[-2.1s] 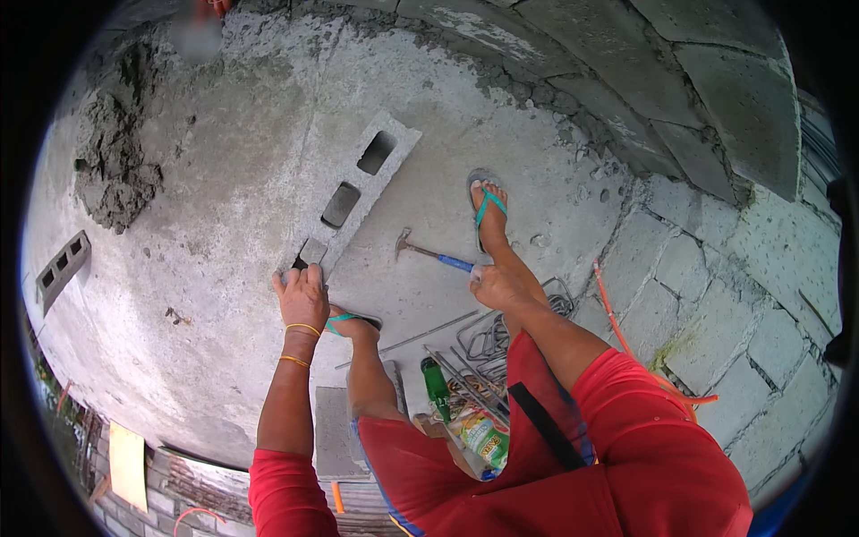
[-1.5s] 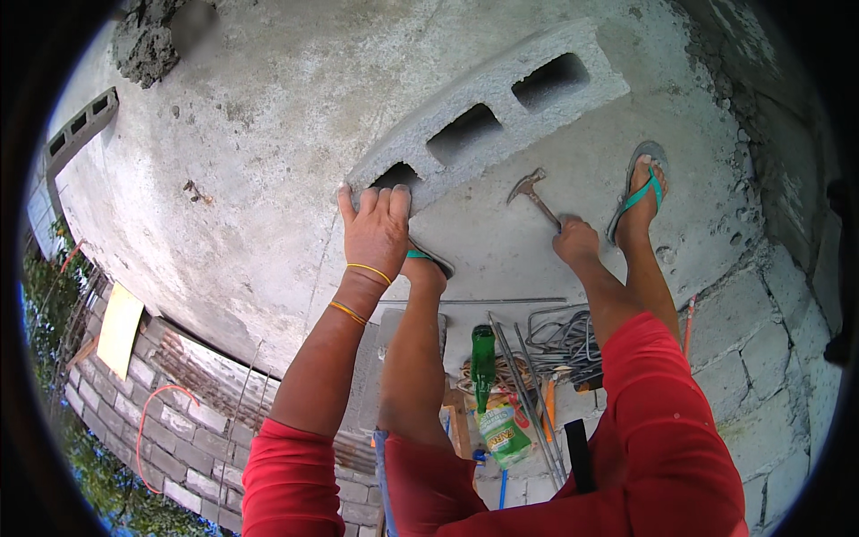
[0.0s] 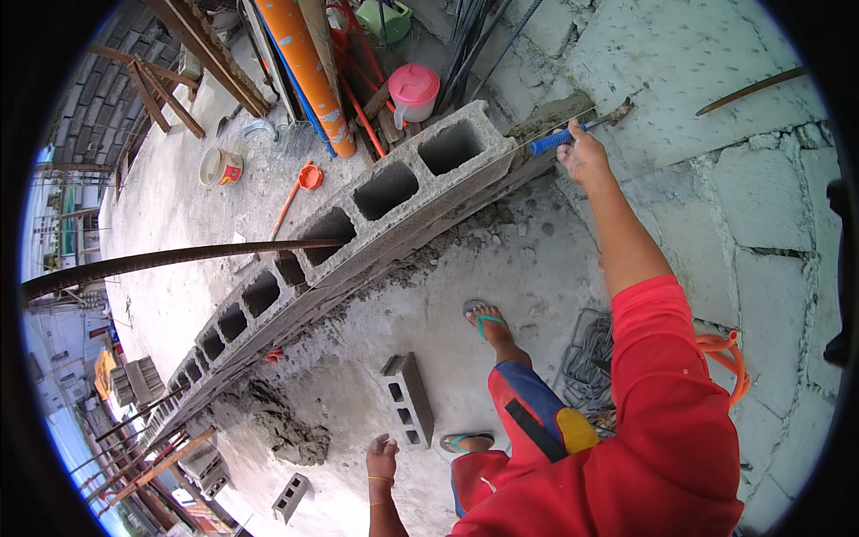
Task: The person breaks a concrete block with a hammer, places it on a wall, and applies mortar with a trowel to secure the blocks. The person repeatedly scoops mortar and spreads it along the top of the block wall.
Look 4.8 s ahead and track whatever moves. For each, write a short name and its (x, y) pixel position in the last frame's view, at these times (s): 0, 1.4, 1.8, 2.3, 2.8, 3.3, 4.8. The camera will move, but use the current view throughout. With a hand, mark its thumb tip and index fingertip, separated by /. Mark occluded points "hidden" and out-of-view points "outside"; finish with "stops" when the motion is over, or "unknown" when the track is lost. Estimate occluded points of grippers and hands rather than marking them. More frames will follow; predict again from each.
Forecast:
blue-handled claw hammer: (580, 130) (431, 415) (432, 414) (399, 407) (417, 397) (404, 399) (461, 373)
left hand: (393, 442)/(388, 435) (439, 440)/(439, 439) (443, 439)/(444, 436) (419, 426)/(406, 424) (430, 423)/(420, 417) (429, 422)/(418, 416) (404, 426)/(403, 418)
right hand: (571, 118)/(567, 127) (420, 428)/(429, 425) (421, 429)/(427, 425) (403, 413)/(410, 410) (424, 404)/(426, 392) (411, 404)/(414, 397) (464, 374)/(461, 363)

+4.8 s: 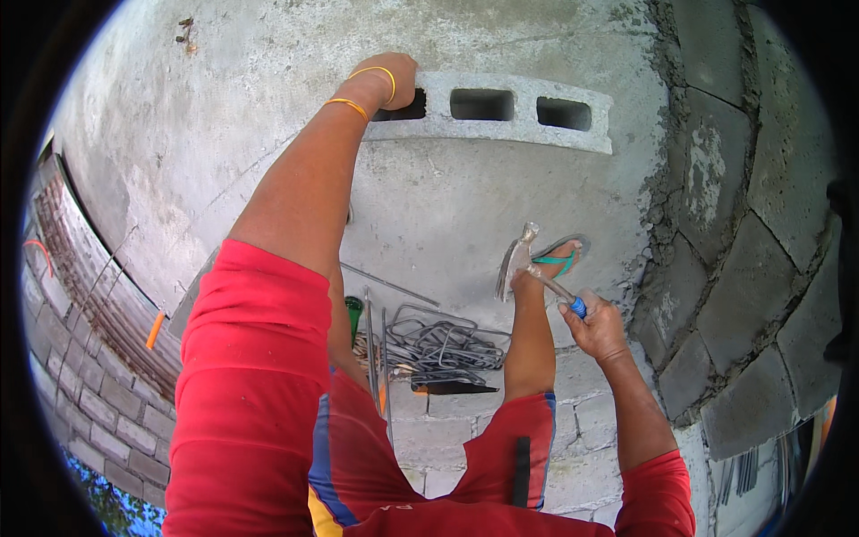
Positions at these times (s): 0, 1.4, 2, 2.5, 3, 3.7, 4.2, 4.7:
gray hollow concrete block: (476, 107) (474, 85) (476, 90) (475, 95) (474, 104) (476, 139) (470, 142) (418, 138)
blue-handled claw hammer: (553, 286) (536, 170) (531, 207) (522, 191) (517, 242) (490, 261) (485, 215) (491, 191)
left hand: (392, 88)/(404, 80) (393, 63)/(408, 55) (391, 69)/(407, 55) (394, 79)/(405, 67) (396, 90)/(404, 75) (398, 124)/(401, 113) (393, 136)/(393, 124) (378, 155)/(366, 139)
right hand: (563, 306)/(580, 305) (566, 203)/(572, 200) (568, 208)/(574, 203) (552, 216)/(563, 215) (550, 259)/(562, 255) (496, 261)/(472, 259) (500, 205)/(486, 209) (499, 185)/(482, 198)

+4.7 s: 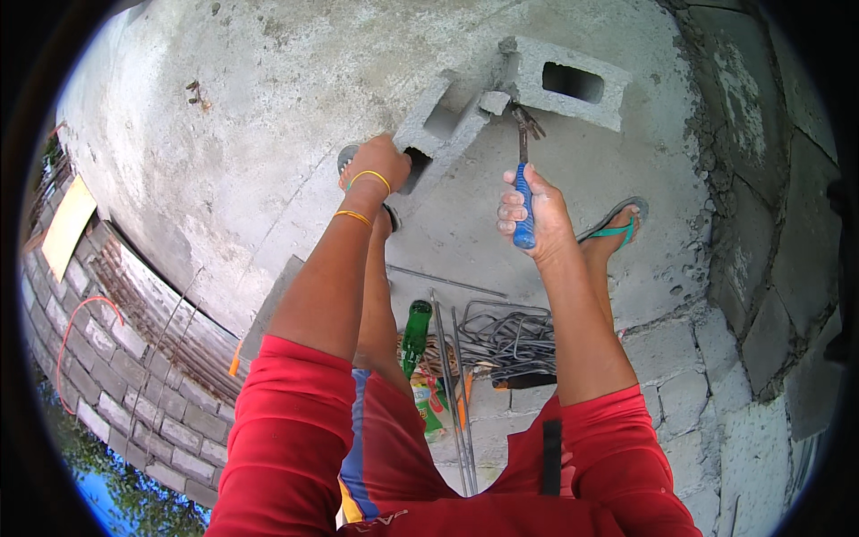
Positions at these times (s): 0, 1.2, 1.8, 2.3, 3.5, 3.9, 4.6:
gray hollow concrete block: (436, 132) (483, 521) (742, 528) (738, 521) (796, 440) (789, 405) (783, 394)
blue-handled claw hammer: (523, 168) (502, 206) stops
left hand: (402, 157)/(388, 145) outside/(408, 522) unknown
right hand: (526, 159)/(511, 176) (586, 489)/(543, 443) outside/(725, 531) (723, 532)/(730, 519) (767, 412)/(764, 389) (774, 404)/(773, 371) (770, 399)/(767, 365)

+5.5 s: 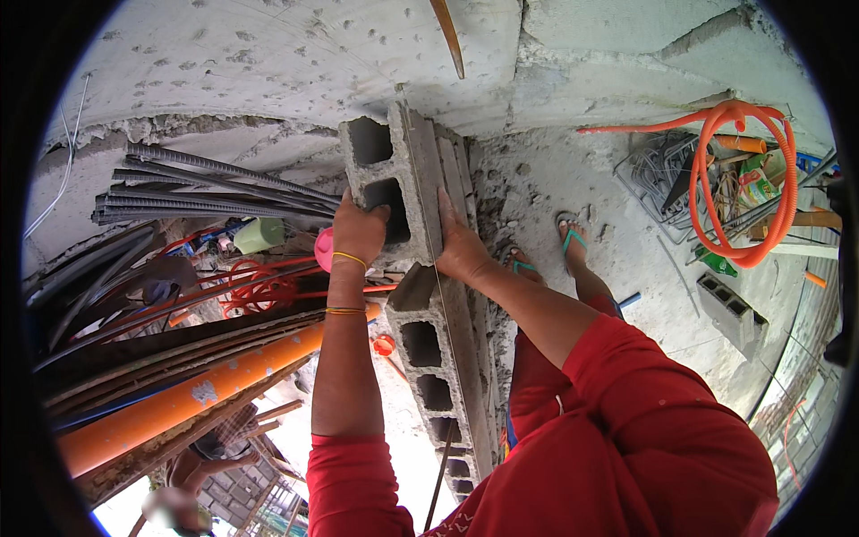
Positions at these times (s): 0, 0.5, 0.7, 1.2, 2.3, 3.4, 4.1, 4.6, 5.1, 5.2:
gray hollow concrete block: (393, 185) (394, 186) (394, 186) (403, 185) (411, 178) (390, 151) (390, 150) (399, 186) (410, 175) (410, 173)
right hand: (426, 248)/(448, 186) (432, 253)/(453, 194) (430, 253)/(453, 194) (459, 181)/(460, 187) (458, 173)/(428, 184) (320, 201)/(345, 203) (345, 181)/(376, 194) (454, 161)/(435, 175) (454, 155)/(420, 174) (453, 154)/(420, 171)

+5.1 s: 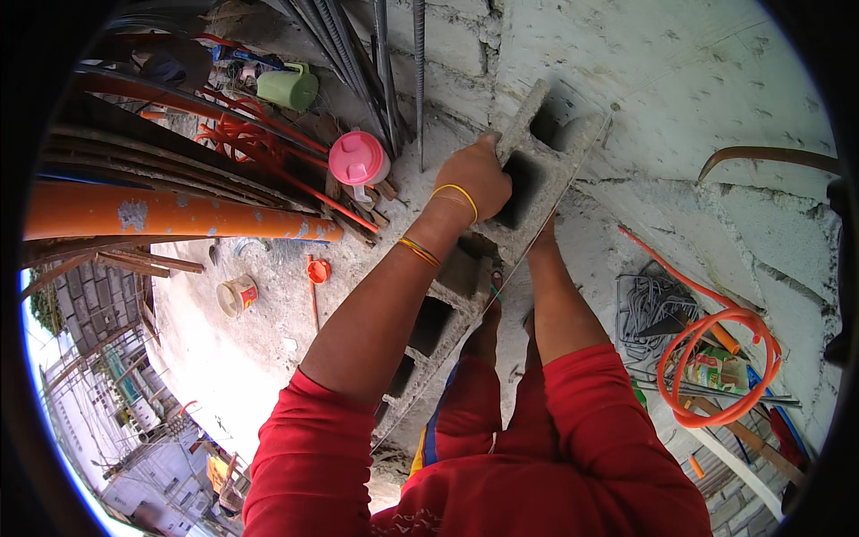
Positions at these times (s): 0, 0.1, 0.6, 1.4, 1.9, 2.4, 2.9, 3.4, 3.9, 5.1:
gray hollow concrete block: (534, 168) (538, 167) (535, 162) (519, 181) (519, 181) (519, 181) hidden hidden hidden hidden
left hand: (499, 176)/(486, 140) (500, 174)/(487, 138) (496, 173)/(485, 135) (604, 400)/(588, 353) (519, 490)/(525, 486) (556, 473)/(556, 466) (561, 470)/(566, 463) (531, 505)/(535, 499) (523, 513)/(527, 508) (506, 505)/(511, 499)
right hand: (551, 175)/(508, 163) (554, 175)/(512, 161) (549, 173)/(511, 159) (616, 326)/(566, 337) (592, 294)/(599, 292) (404, 450)/(411, 441) (285, 447)/(263, 429) (247, 396)/(236, 378) (243, 389)/(230, 370) (266, 371)/(273, 361)

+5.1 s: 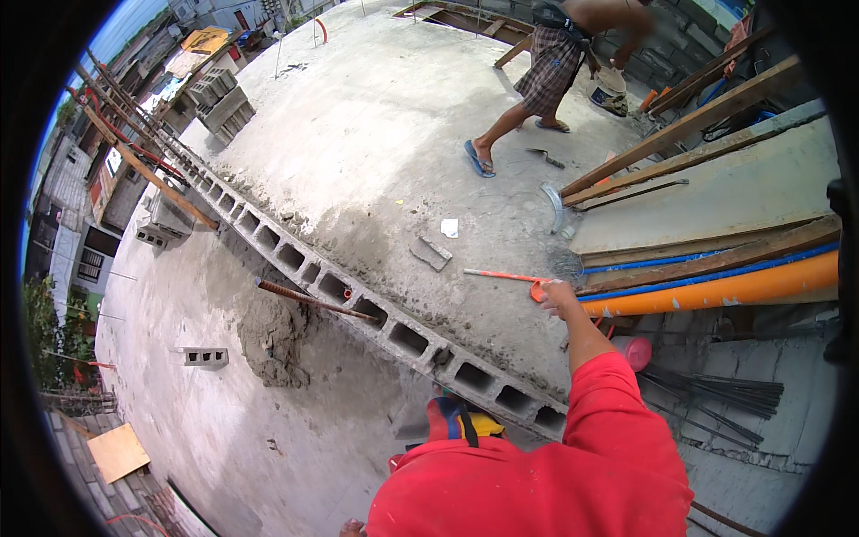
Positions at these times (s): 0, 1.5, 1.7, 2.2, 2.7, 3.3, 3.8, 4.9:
white plastic bucket with red label: (609, 89) (609, 89) (609, 89) (547, 137) (561, 279) (353, 390) (329, 345) (311, 345)
wooden-handled trowel: hidden hidden hidden (270, 350) (270, 350) (270, 350) (270, 350) (259, 364)
left hand: (353, 512)/(356, 512) (346, 518)/(351, 519) (345, 531)/(350, 532) (355, 521)/(359, 520) (320, 496)/(323, 495) (245, 461)/(248, 458) (231, 470)/(231, 467) (193, 406)/(193, 399)
right hand: (541, 283)/(542, 289) (626, 112)/(626, 133) (612, 93)/(616, 123) (587, 146)/(582, 152) (604, 330)/(606, 328) (361, 413)/(363, 401) (331, 362)/(336, 359) (261, 364)/(271, 369)

